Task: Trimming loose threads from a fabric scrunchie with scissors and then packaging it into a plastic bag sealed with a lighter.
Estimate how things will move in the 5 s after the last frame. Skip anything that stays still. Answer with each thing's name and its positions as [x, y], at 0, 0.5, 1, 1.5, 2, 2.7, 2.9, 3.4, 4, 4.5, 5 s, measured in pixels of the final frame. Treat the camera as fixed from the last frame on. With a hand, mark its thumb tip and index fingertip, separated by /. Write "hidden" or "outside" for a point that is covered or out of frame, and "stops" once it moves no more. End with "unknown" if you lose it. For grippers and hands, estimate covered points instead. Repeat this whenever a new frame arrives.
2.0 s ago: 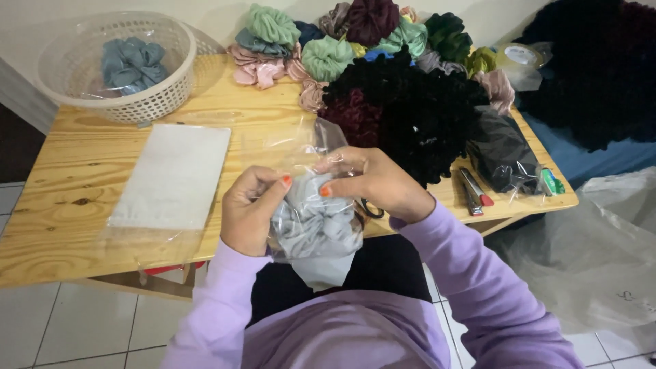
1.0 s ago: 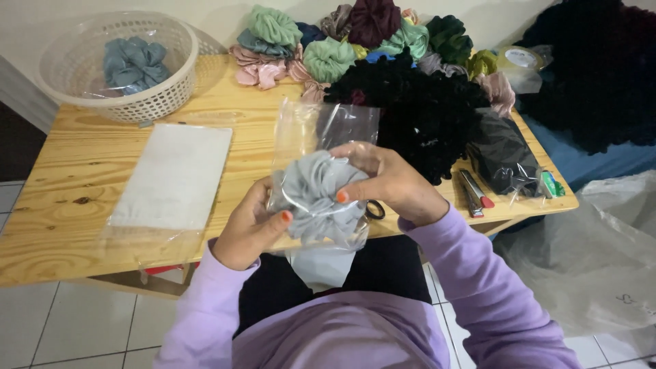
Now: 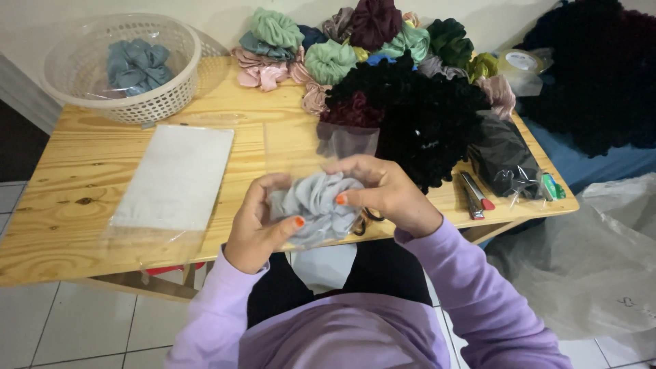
clear plastic bag with grey scrunchie: [318, 199] [321, 223] [335, 241] [340, 248] [338, 255] [343, 250] [336, 251] [330, 245] [325, 240] [321, 235] [318, 239]
black-handled scissors: [363, 216] [363, 216] [363, 216] [363, 216] [363, 216] [363, 216] [363, 216] [363, 216] [363, 216] [363, 216] [346, 189]
left hand: [304, 219]/[286, 177] [308, 220]/[300, 192] [308, 223]/[309, 207] [314, 223]/[319, 219] [304, 212]/[310, 207] [303, 208]/[309, 197] [303, 206]/[306, 205] [298, 203]/[302, 197] [284, 196]/[290, 186] [279, 195]/[280, 188] [280, 195]/[281, 187]
right hand: [338, 203]/[327, 172] [342, 214]/[337, 185] [351, 222]/[348, 208] [355, 219]/[357, 210] [363, 215]/[361, 207] [359, 201]/[357, 195] [360, 209]/[355, 199] [351, 196]/[349, 193] [347, 186]/[347, 179] [367, 180]/[361, 170] [355, 207]/[356, 199]

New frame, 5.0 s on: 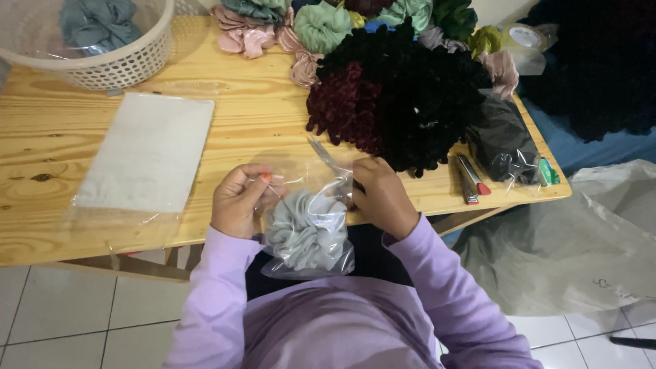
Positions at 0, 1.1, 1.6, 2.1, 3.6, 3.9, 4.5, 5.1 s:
black-handled scissors: [339, 171] [327, 148] stops
left hand: [268, 176]/[268, 167] [265, 176]/[271, 166] [268, 177]/[273, 169] [260, 179]/[268, 173] [258, 178]/[268, 175] [273, 182]/[271, 175] [267, 185]/[274, 179] [277, 183]/[271, 171]
right hand: [347, 189]/[348, 180] [344, 160]/[342, 156] [344, 166]/[341, 160] [347, 166]/[342, 163] [347, 168]/[338, 166] [339, 170]/[337, 168] [338, 179]/[334, 166] [332, 176]/[332, 166]

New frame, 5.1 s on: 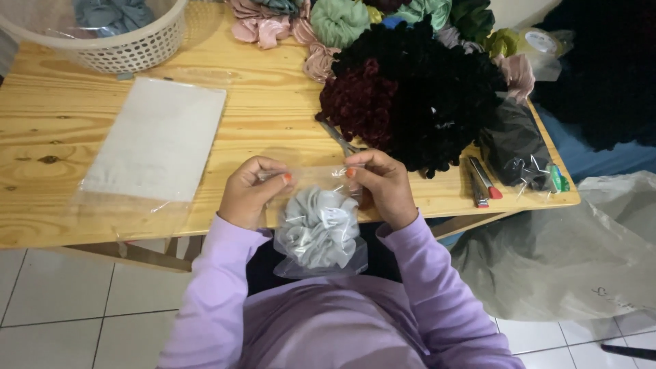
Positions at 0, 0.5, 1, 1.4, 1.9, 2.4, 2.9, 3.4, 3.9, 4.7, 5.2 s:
right hand: [345, 172]/[345, 162] [345, 172]/[348, 152] [342, 172]/[345, 154] [336, 170]/[338, 165] [342, 173]/[339, 165] [341, 165]/[338, 160] [338, 186]/[339, 155] [337, 173]/[336, 160] [343, 167]/[341, 161] [342, 167]/[339, 162] [342, 172]/[339, 167]

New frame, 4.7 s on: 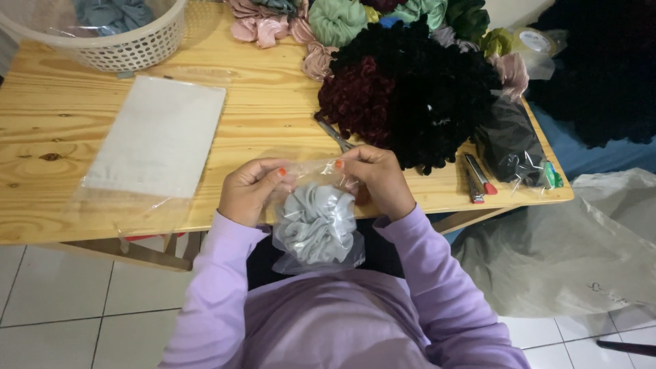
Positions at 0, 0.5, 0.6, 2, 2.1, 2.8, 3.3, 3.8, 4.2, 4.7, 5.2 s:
left hand: [284, 168]/[287, 160] [284, 172]/[287, 164] [283, 173]/[285, 163] [275, 172]/[282, 157] [277, 171]/[283, 157] [273, 169]/[281, 156] [276, 172]/[283, 157] [276, 172]/[280, 158] [276, 173]/[282, 162] [275, 173]/[282, 162] [265, 168]/[275, 161]

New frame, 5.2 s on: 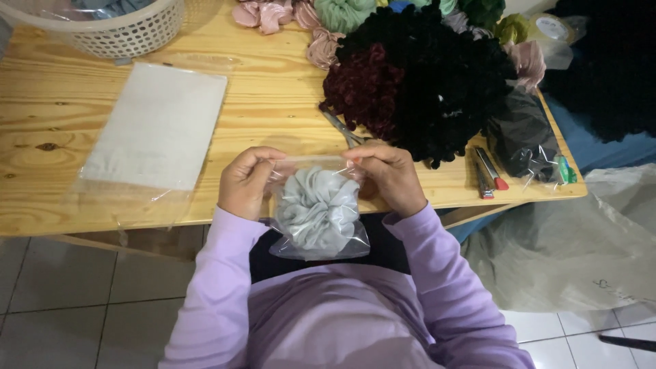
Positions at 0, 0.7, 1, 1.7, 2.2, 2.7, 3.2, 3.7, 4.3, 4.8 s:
clear plastic bag with grey scrunchie: [319, 208] [321, 211] [322, 211] [326, 212] [324, 211] [324, 212] [324, 213] [312, 211] [330, 207] [334, 216]
left hand: [269, 161]/[279, 154] [264, 168]/[277, 162] [272, 171]/[288, 166] [273, 171]/[289, 173] [293, 175]/[278, 182] [295, 180]/[293, 168] [302, 177]/[302, 171] [294, 175]/[295, 172] [304, 179]/[308, 176] [315, 184]/[317, 180]
right hand: [353, 162]/[346, 154] [350, 168]/[342, 164] [347, 166]/[342, 160] [354, 165]/[345, 159] [353, 166]/[341, 162] [354, 164]/[338, 163] [351, 171]/[340, 159] [377, 153]/[373, 133] [353, 159]/[347, 145] [336, 178]/[331, 174]

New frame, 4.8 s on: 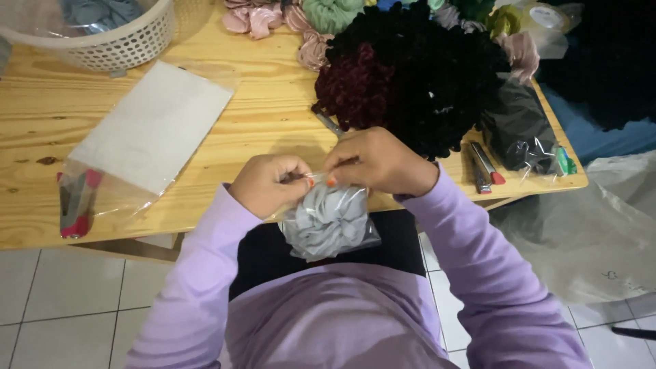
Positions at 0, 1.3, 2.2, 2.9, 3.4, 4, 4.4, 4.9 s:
clear plastic bag with grey scrunchie: [328, 216] [320, 232] [335, 205] [327, 220] stops
large pink and grey stapler: [78, 203] [78, 203] [8, 228] [335, 126] [325, 138] [323, 138] [319, 129] [319, 129]
left hand: [308, 185]/[310, 181] [302, 188]/[300, 187] [305, 181]/[300, 188] [312, 185]/[311, 181] [318, 186]/[318, 181] [314, 172]/[312, 168] [321, 173]/[314, 165] [327, 179]/[317, 168]
right hand: [327, 179]/[322, 175] [205, 175]/[196, 159] [63, 207]/[10, 227] [318, 99]/[305, 112] [304, 128]/[308, 135] [308, 119]/[315, 142] [303, 116]/[314, 139] [298, 119]/[321, 144]

